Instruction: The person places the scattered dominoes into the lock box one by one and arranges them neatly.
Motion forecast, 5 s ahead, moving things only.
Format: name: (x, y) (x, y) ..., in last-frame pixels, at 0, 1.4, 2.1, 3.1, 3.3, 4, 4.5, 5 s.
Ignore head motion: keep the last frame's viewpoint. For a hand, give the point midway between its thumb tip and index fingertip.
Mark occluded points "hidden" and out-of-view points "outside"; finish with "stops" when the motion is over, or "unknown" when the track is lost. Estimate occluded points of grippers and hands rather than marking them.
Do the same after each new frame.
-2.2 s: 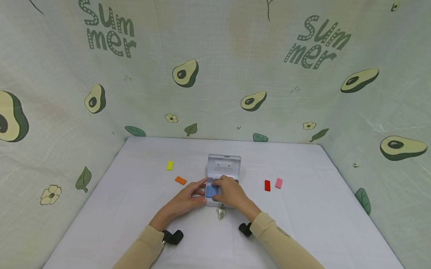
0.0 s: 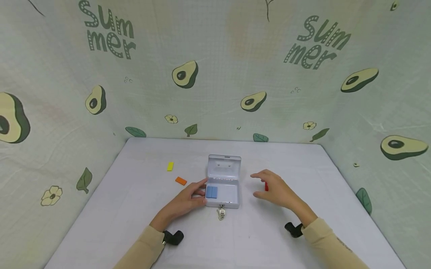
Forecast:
red domino: (267, 187) (268, 185) (268, 185) (267, 185) (266, 185) (258, 182) (249, 183) (239, 186)
right hand: (255, 187) (268, 188) (270, 188) (270, 188) (269, 187) (260, 185) (251, 186) (241, 189)

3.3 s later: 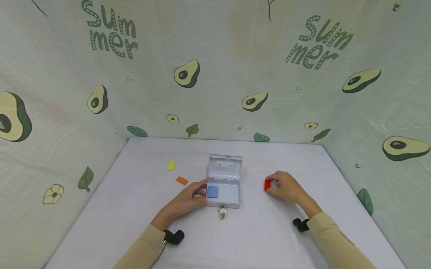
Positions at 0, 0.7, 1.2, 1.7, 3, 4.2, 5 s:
red domino: (267, 185) (259, 182) (250, 183) (240, 186) (227, 189) (222, 191) (221, 192)
right hand: (270, 188) (261, 185) (252, 186) (242, 189) (227, 192) (223, 195) (221, 195)

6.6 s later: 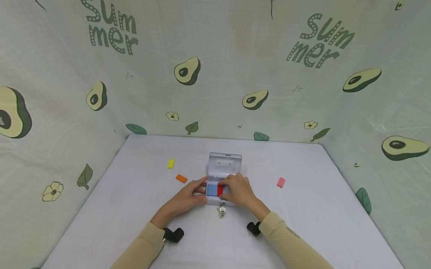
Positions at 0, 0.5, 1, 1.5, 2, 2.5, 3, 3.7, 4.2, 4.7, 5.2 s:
right hand: (219, 194) (221, 192) (224, 190) (229, 188) (236, 185) (249, 182) (264, 180) (277, 180) (282, 181) (284, 184) (284, 184)

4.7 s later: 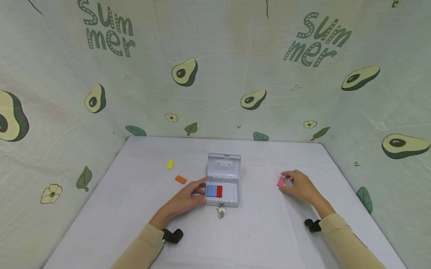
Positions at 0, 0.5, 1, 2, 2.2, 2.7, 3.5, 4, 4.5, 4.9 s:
pink domino: (281, 182) (281, 181) (280, 181) (270, 179) (266, 179) (259, 178) (247, 181) (240, 183) (234, 185) (230, 186)
right hand: (284, 184) (284, 184) (283, 185) (272, 181) (269, 181) (261, 181) (249, 184) (241, 186) (235, 189) (231, 190)

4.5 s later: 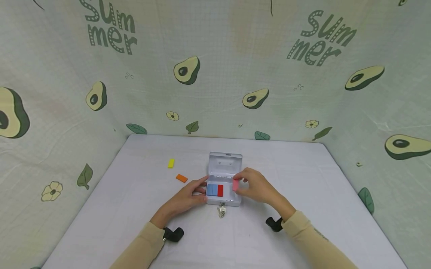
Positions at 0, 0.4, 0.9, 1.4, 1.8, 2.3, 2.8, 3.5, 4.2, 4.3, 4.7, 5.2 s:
pink domino: (236, 185) (232, 186) (230, 187) (229, 188) (227, 188) stops
right hand: (236, 189) (233, 190) (232, 190) (229, 192) (228, 191) stops

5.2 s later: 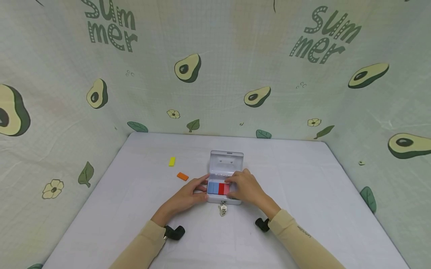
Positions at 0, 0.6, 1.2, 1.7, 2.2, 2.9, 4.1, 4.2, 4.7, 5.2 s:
left hand: (210, 188) (210, 188) (210, 188) (210, 188) (210, 188) (210, 188) (209, 187) (208, 186) (192, 177) (182, 177)
right hand: (227, 192) (230, 189) (235, 184) (239, 182) (242, 187) (243, 191) stops

